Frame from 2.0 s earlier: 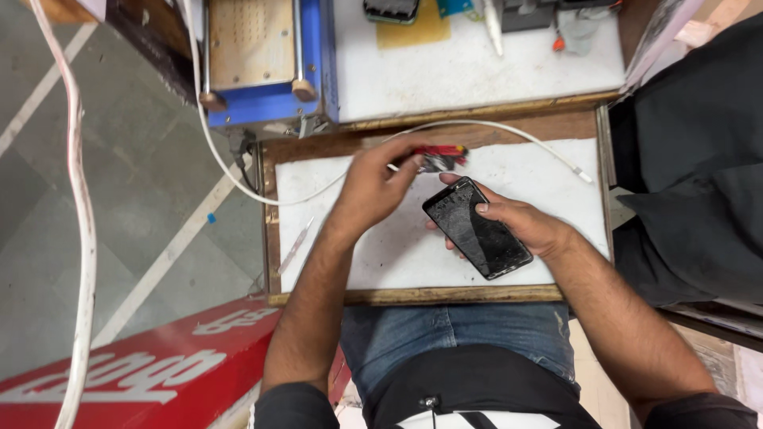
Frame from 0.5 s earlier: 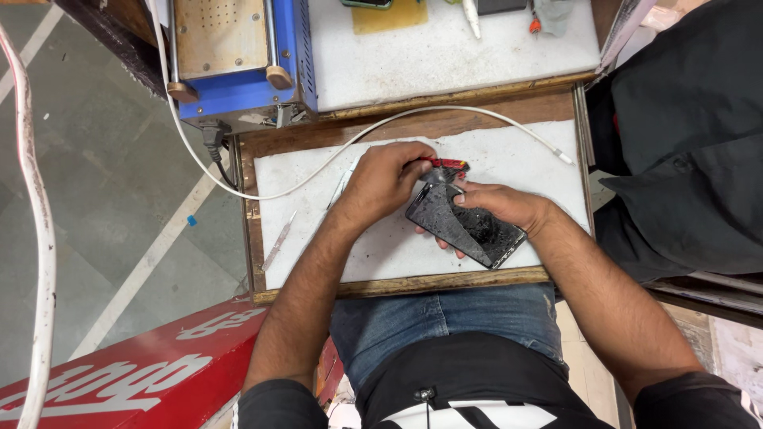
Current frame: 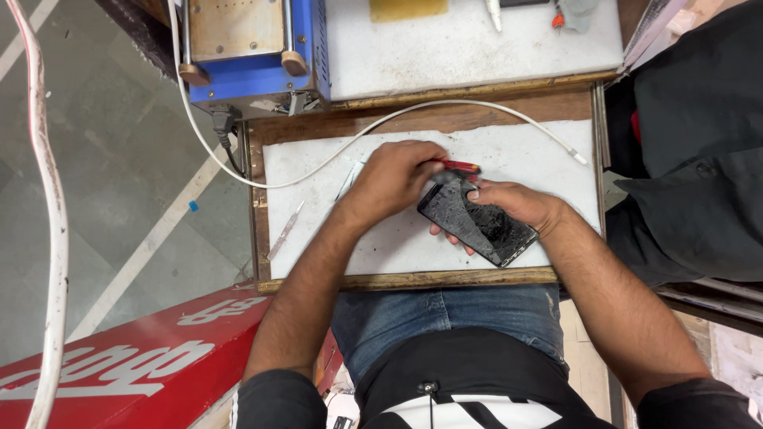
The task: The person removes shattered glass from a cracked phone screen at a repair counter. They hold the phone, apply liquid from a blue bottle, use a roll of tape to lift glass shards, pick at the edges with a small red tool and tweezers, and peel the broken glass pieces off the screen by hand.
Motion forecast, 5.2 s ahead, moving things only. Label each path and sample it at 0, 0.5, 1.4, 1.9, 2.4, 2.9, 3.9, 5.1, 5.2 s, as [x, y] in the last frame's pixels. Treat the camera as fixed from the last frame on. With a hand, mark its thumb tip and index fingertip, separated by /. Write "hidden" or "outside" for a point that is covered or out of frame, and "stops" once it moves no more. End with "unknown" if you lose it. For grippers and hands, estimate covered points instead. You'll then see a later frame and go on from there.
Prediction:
cracked black smartphone: [478, 223] [476, 216] [475, 196] [477, 196] [474, 196] [474, 198] [470, 198] stops
small red pry tool: [457, 170] [428, 171] [422, 159] [429, 155] [432, 157] [426, 167] [427, 178] [419, 157] [417, 161]
left hand: [442, 168]/[445, 161] [421, 176]/[423, 171] [420, 172]/[422, 180] [426, 169]/[429, 173] [425, 169]/[423, 178] [424, 178]/[423, 183] [427, 186]/[423, 193] [416, 153]/[414, 149] [407, 158]/[406, 154]
right hand: [469, 195]/[436, 203] [471, 192]/[433, 176] [503, 162]/[450, 141] [507, 149]/[446, 146] [496, 147]/[440, 151] [494, 150]/[439, 140] [492, 150]/[436, 150] [468, 153]/[429, 184] [467, 153]/[429, 185]

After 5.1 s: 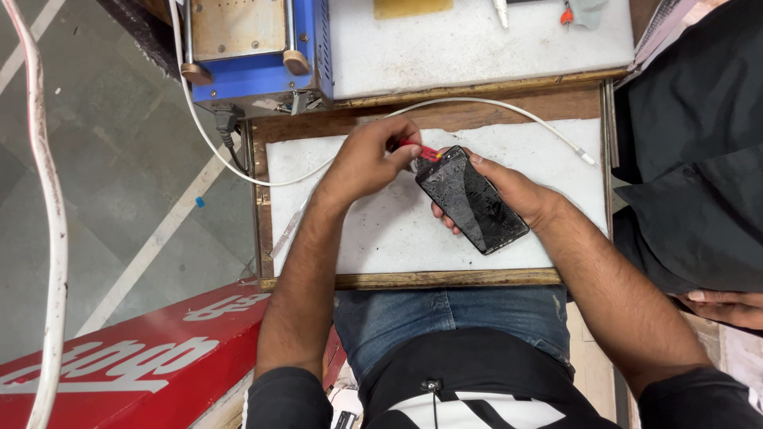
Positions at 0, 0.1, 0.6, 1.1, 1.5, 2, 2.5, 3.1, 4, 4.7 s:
cracked black smartphone: [472, 200] [473, 199] [476, 202] [475, 200] [475, 203] [473, 208] [473, 209] [470, 189] [489, 175] [486, 168]
small red pry tool: [423, 155] [421, 159] [451, 158] [437, 177] [454, 160] [462, 164] [468, 165] [421, 155] [450, 192] [449, 194]
left hand: [420, 151]/[419, 147] [411, 157]/[410, 152] [447, 144]/[446, 147] [437, 164]/[438, 157] [467, 149]/[461, 138] [459, 159]/[462, 159] [463, 161]/[466, 160] [419, 162]/[419, 154] [449, 198]/[447, 187] [440, 204]/[438, 201]
right hand: [472, 151]/[433, 182] [472, 151]/[433, 183] [469, 150]/[437, 188] [471, 150]/[436, 184] [469, 150]/[438, 185] [455, 206]/[433, 195] [456, 209]/[433, 202] [479, 156]/[445, 156] [514, 164]/[496, 147] [512, 149]/[490, 130]

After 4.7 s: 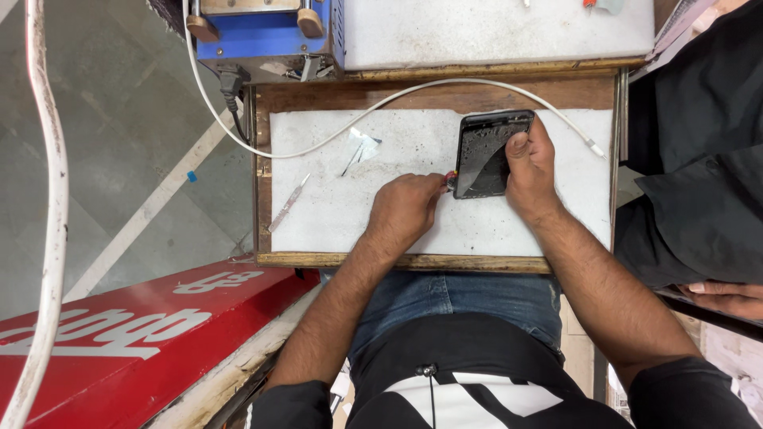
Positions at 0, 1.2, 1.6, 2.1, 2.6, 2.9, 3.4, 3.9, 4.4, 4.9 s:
cracked black smartphone: [491, 155] [525, 136] [513, 140] [498, 149] [490, 155] [488, 160] [488, 166] [487, 165] [483, 168] [496, 157]
small red pry tool: [451, 180] [462, 172] [460, 167] [468, 163] [464, 153] [465, 139] [463, 146] [464, 148] [455, 154] [323, 159]
large black-edged screen glass piece: hidden hidden hidden hidden hidden hidden [470, 141] [472, 145] [466, 152] [334, 153]
left hand: [442, 189]/[439, 187] [465, 182]/[463, 198] [461, 174]/[457, 184] [457, 169]/[451, 176] [449, 137]/[452, 143] [447, 122]/[449, 126] [452, 126]/[446, 128] [455, 131]/[453, 135] [442, 139]/[442, 143] [309, 147]/[309, 143]
right hand: [520, 136]/[497, 116] [579, 102]/[511, 101] [554, 103]/[490, 113] [528, 107]/[477, 116] [518, 111]/[472, 122] [512, 113]/[459, 130] [483, 139]/[460, 140] [508, 120]/[460, 123] [509, 123]/[462, 117] [528, 102]/[470, 110]

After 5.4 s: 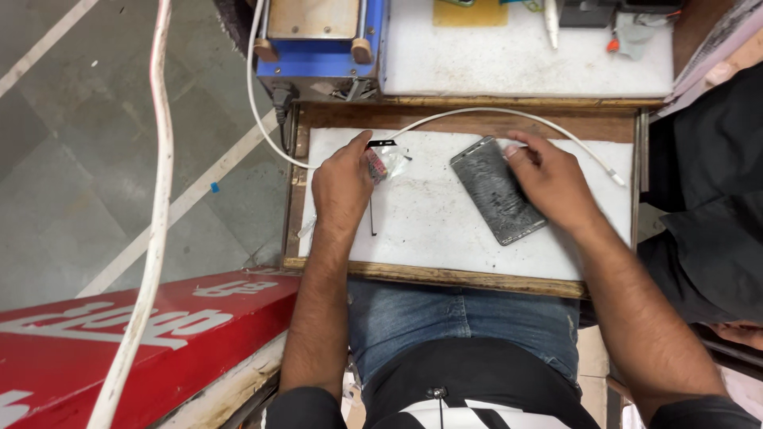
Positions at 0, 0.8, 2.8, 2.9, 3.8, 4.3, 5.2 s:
small red pry tool: [377, 166] [335, 159] hidden hidden hidden hidden hidden
large black-edged screen glass piece: [381, 173] [399, 186] [394, 177] [393, 179] [400, 183] [384, 183] [369, 206]
left hand: [367, 156]/[368, 133] [329, 162]/[326, 139] [372, 213]/[369, 196] [363, 211]/[357, 194] [385, 194]/[387, 173] [356, 190]/[354, 168] [338, 185]/[333, 166]
right hand: [508, 152]/[507, 135] [406, 209]/[395, 214] unknown

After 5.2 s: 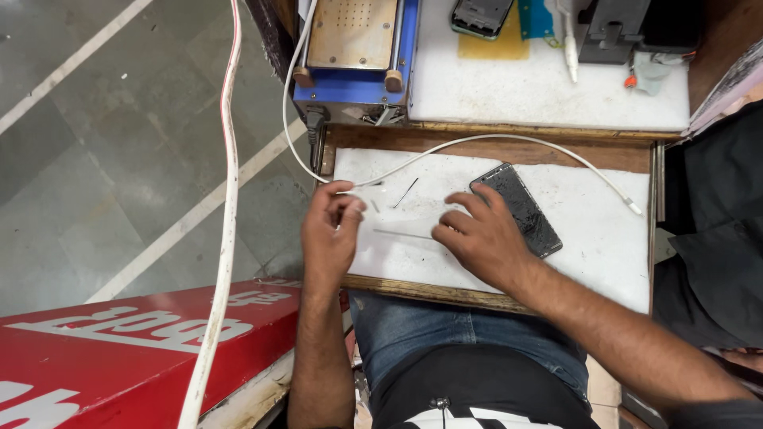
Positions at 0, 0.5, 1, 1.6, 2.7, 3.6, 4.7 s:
large black-edged screen glass piece: [387, 223] [438, 238] [433, 235] [436, 236] [424, 230] [273, 186] [195, 169]
left hand: [359, 202]/[355, 183] [435, 232]/[448, 219] [413, 202]/[399, 185] [423, 233]/[418, 229] [412, 242]/[406, 234] [293, 206]/[284, 189] [226, 175]/[208, 166]
right hand: [443, 240]/[437, 231] [484, 274]/[483, 264] [431, 275]/[429, 237] [470, 252]/[461, 242] [462, 269]/[450, 269] [445, 293]/[441, 293] [458, 280]/[450, 279]

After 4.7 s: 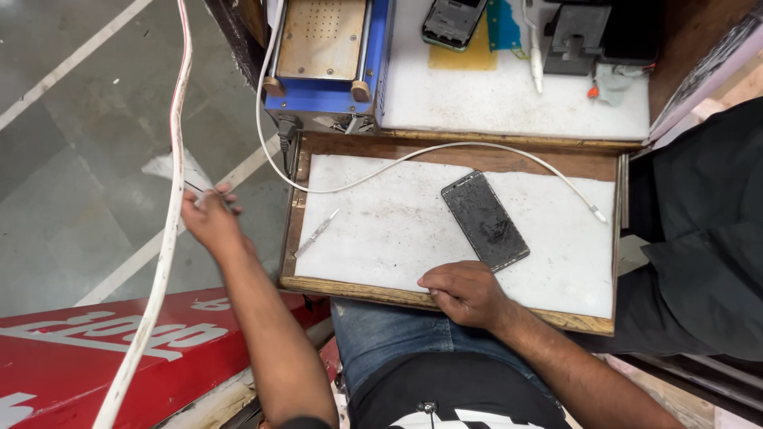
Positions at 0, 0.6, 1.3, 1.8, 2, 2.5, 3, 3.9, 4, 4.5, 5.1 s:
cracked black smartphone: [485, 222] [485, 222] [485, 222] [485, 222] [485, 222] [485, 222] [485, 222] [485, 222] [485, 222] [485, 222] [459, 240]
metal tweezers: [316, 234] [316, 234] [316, 234] [316, 234] [316, 234] [316, 234] [359, 233] [626, 104] stops
left hand: [206, 181]/[188, 172] [303, 227]/[314, 221] [301, 230]/[311, 224] [305, 240]/[313, 234] [274, 247]/[278, 241] [257, 246]/[246, 237] [349, 244]/[343, 248] [416, 229]/[413, 212] [413, 226]/[411, 210] [414, 231]/[413, 216] [421, 228]/[411, 194]
right hand: [434, 286]/[425, 284] [429, 290]/[418, 286] [435, 286]/[423, 281] [462, 282]/[448, 277] [522, 257]/[514, 247] [520, 253]/[528, 223] [498, 261]/[501, 255] [631, 120]/[611, 121] [633, 111]/[611, 113] [598, 168]/[578, 172] [486, 284]/[477, 223]

